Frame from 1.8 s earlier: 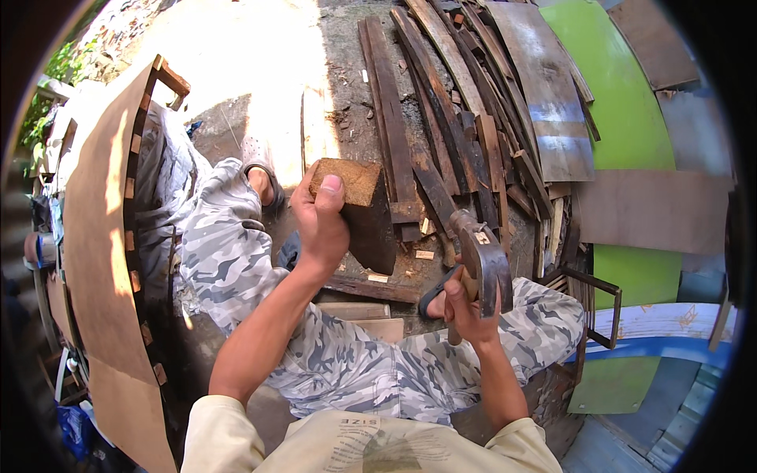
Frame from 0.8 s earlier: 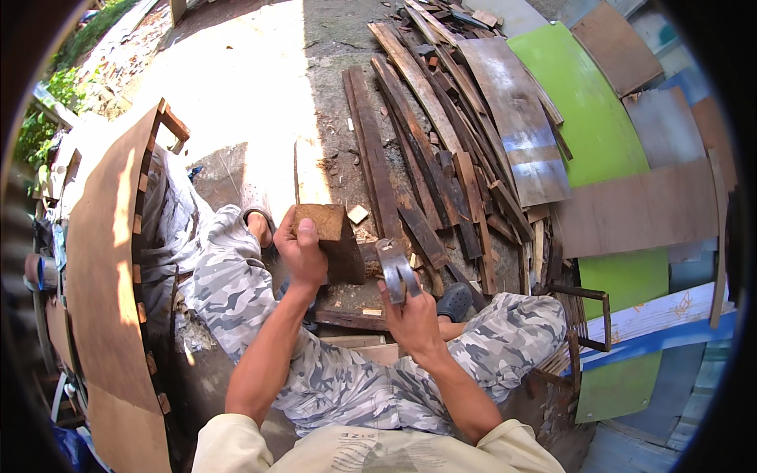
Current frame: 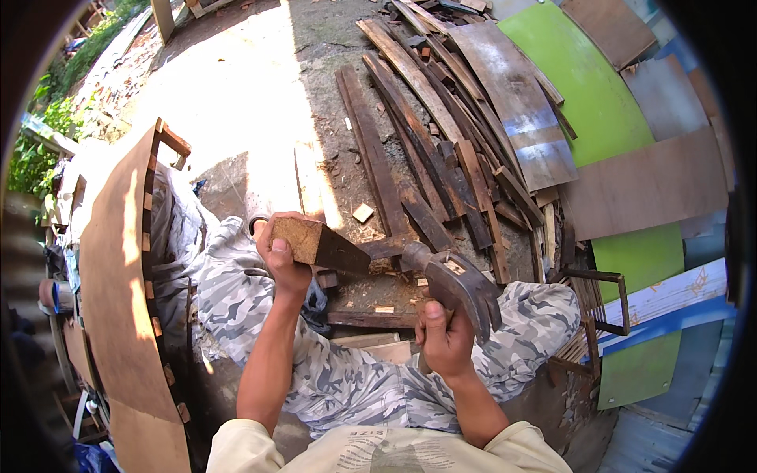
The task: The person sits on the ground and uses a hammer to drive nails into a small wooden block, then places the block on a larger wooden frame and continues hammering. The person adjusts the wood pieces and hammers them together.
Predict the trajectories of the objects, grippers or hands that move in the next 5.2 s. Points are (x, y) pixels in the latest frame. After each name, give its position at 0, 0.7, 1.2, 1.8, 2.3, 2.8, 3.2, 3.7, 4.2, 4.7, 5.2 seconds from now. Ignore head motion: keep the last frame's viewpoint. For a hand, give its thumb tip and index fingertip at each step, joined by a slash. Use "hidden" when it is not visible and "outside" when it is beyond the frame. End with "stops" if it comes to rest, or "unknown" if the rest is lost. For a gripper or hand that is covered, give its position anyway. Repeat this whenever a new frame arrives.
short dark wooden block: (325, 247) (333, 244) (345, 245) (346, 241) (346, 240) (350, 253) (352, 251) (349, 247) (344, 241) (339, 234) (335, 224)
claw hammer with wooden handle: (450, 302) (420, 309) (399, 309) (387, 295) (395, 302) (419, 289) (419, 262) (415, 249) (414, 267) (397, 275) (403, 273)
left hand: (278, 239)/(298, 221) (257, 215)/(282, 204) (305, 220)/(326, 216) (327, 221)/(332, 219) (326, 217)/(332, 217) (332, 211)/(342, 217) (342, 213)/(347, 218) (345, 216)/(346, 220) (328, 208)/(332, 203) (311, 201)/(322, 207) (312, 194)/(318, 204)
right hand: (424, 306)/(418, 295) (438, 274)/(411, 293) (381, 294)/(382, 298) (368, 288)/(374, 289) (376, 287)/(381, 290) (415, 306)/(423, 276) (418, 283)/(425, 241) (416, 274)/(419, 229) (408, 281)/(420, 237) (382, 289)/(399, 256) (385, 285)/(414, 259)

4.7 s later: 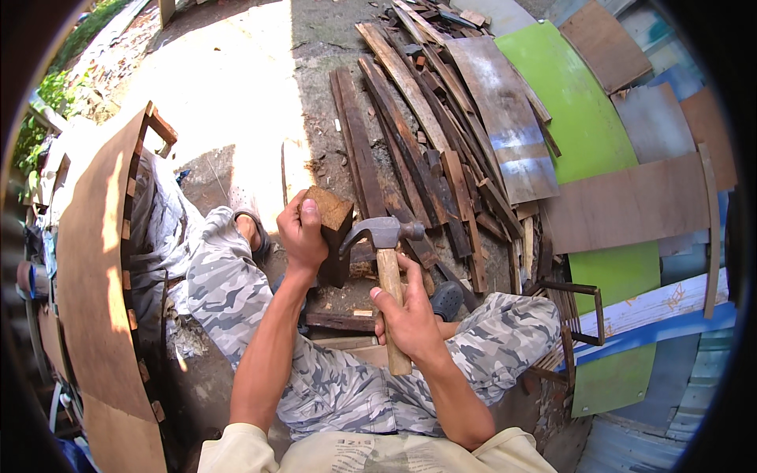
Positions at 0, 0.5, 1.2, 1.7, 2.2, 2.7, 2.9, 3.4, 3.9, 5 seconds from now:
short dark wooden block: (334, 234) (329, 224) (349, 234) (352, 240) (354, 238) (354, 236) (355, 231) (353, 237) (352, 236) (344, 244)
claw hammer with wooden handle: (389, 278) (395, 276) (421, 274) (419, 278) (408, 285) (399, 286) (397, 284) (394, 274) (401, 253) (393, 263)
left hand: (309, 199)/(316, 205) (309, 192)/(312, 202) (324, 204)/(347, 206) (339, 215)/(352, 210) (342, 199)/(346, 207) (337, 196)/(339, 207) (338, 195)/(340, 204) (341, 184)/(339, 206) (303, 189)/(332, 197) (311, 185)/(324, 211)
right hand: (375, 290)/(392, 259) (378, 287)/(405, 263) (409, 279)/(423, 257) (407, 284)/(419, 263) (393, 296)/(408, 271) (385, 298)/(408, 269) (383, 297)/(410, 268) (378, 288)/(407, 261) (382, 269)/(417, 241) (388, 283)/(402, 247)

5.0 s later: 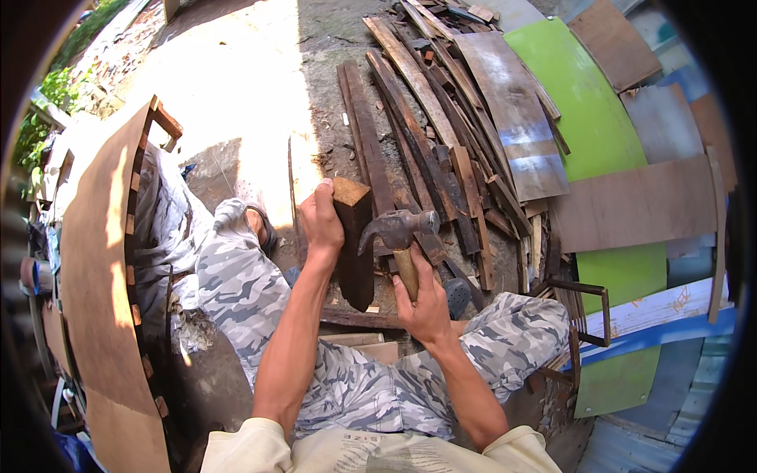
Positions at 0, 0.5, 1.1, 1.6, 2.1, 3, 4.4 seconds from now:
short dark wooden block: (354, 240) (363, 254) (362, 259) (361, 256) (361, 252) (363, 261) (362, 259)
claw hammer with wooden handle: (405, 260) (386, 254) (378, 270) (377, 281) (378, 284) (380, 265) (381, 290)
left hand: (321, 178)/(334, 205) (327, 207)/(344, 215) (365, 222)/(351, 217) (363, 222)/(350, 219) (362, 220)/(348, 218) (355, 215)/(362, 219) (352, 218)/(360, 222)
right hand: (398, 280)/(414, 243) (389, 274)/(394, 247) (375, 283)/(383, 262) (373, 290)/(379, 295) (378, 290)/(385, 293) (375, 276)/(383, 282) (372, 293)/(376, 294)

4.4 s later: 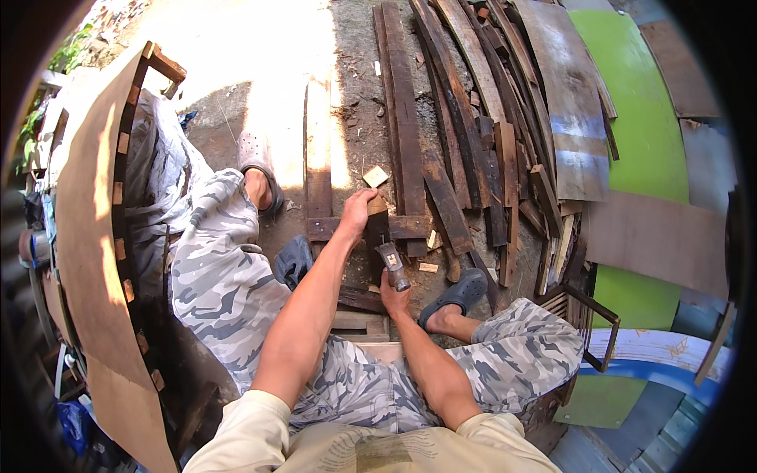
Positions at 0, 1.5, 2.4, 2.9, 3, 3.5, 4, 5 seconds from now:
short dark wooden block: (377, 236) (371, 236) (353, 223) (345, 265) (349, 272) (346, 280) (343, 288) (374, 255)
claw hammer with wooden handle: (394, 270) (461, 293) (470, 276) (468, 287) (462, 292) (454, 295) (445, 301) (484, 289)
left hand: (372, 188)/(381, 193) (375, 232)/(347, 206) (312, 202)/(314, 199) (275, 240)/(299, 214) (279, 242)/(312, 220) (283, 240)/(315, 226) (299, 241)/(326, 221) (324, 233)/(354, 229)
right hand: (384, 272)/(387, 272) (451, 312)/(453, 323) (457, 297)/(465, 301) (452, 305)/(450, 313) (444, 315)/(442, 315) (435, 328)/(434, 315) (425, 349)/(425, 319) (443, 311)/(462, 300)

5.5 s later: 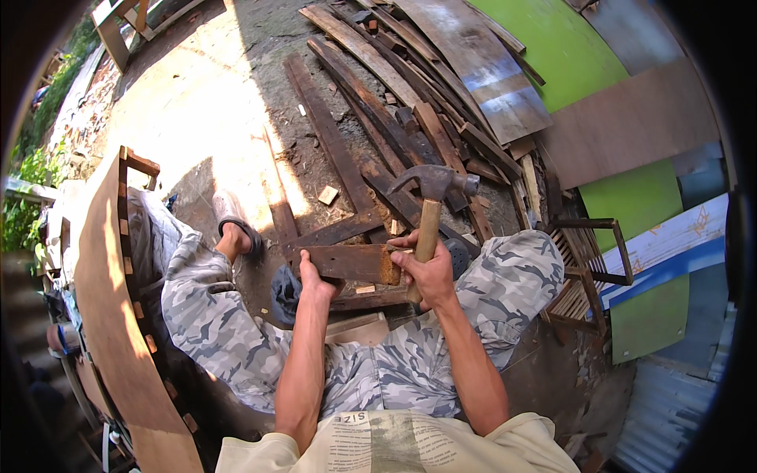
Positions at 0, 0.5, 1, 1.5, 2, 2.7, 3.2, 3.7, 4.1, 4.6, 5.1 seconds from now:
short dark wooden block: (347, 263) (346, 262) (350, 268) (351, 269) (333, 250) (357, 245) (361, 232) (381, 176) (387, 225) (378, 211) (381, 225)
claw hammer with wooden handle: (429, 225) (439, 221) (416, 232) (426, 233) (394, 282) hidden hidden (374, 279) stops
wooden frame of long planks with crosspiece: (335, 233) (335, 233) (335, 233) (335, 233) (335, 233) (335, 233) (335, 233) (339, 240) (346, 254) stops
left hand: (301, 249)/(326, 244) (295, 250)/(320, 244) (305, 254)/(329, 253) (303, 256)/(325, 252) (284, 256)/(307, 261) (319, 233)/(327, 251) (338, 219)/(346, 221) (292, 201)/(273, 217) (295, 210)/(275, 218) (288, 213)/(282, 220) (289, 216)/(280, 222)
right hand: (392, 254)/(407, 238) (411, 236)/(420, 235) (391, 261)/(404, 249) (414, 252)/(419, 256) (406, 291)/(410, 285) (451, 222)/(454, 227) (413, 274)/(408, 214) (432, 201)/(429, 169) (437, 245)/(431, 209) (423, 234)/(416, 196) (427, 244)/(421, 210)

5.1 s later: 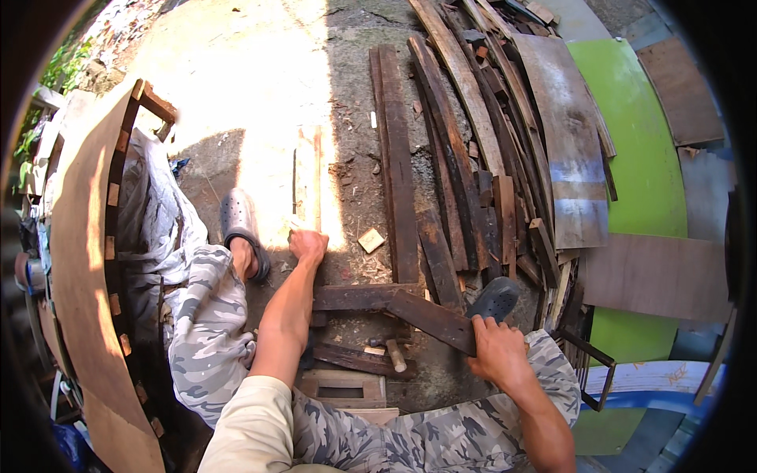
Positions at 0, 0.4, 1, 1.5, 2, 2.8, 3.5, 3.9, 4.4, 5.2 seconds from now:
short dark wooden block: (433, 320) (434, 324) (479, 317) (466, 326) (465, 327) (450, 325) (456, 329) (453, 329) (438, 314) (340, 171)
wooden frame of long planks with crosspiece: (361, 297) (362, 297) (362, 293) (363, 303) (364, 302) (365, 316) (359, 316) (362, 329) (367, 334) (367, 334)
left hand: (316, 236)/(303, 237) (318, 234)/(302, 235) (389, 302)/(367, 278) (382, 303)/(365, 280) (361, 317)/(351, 284) (367, 322)/(353, 295) (370, 321)/(378, 297) (371, 331)/(380, 308) (370, 269)/(374, 278) (298, 166)/(292, 168)
right hand: (471, 360)/(480, 326) (473, 364)/(481, 326) (503, 363)/(523, 326) (497, 365)/(513, 333) (488, 361)/(510, 330) (478, 361)/(495, 327) (477, 364)/(500, 330) (479, 363)/(498, 330) (473, 347)/(482, 311) (379, 179)/(390, 150)

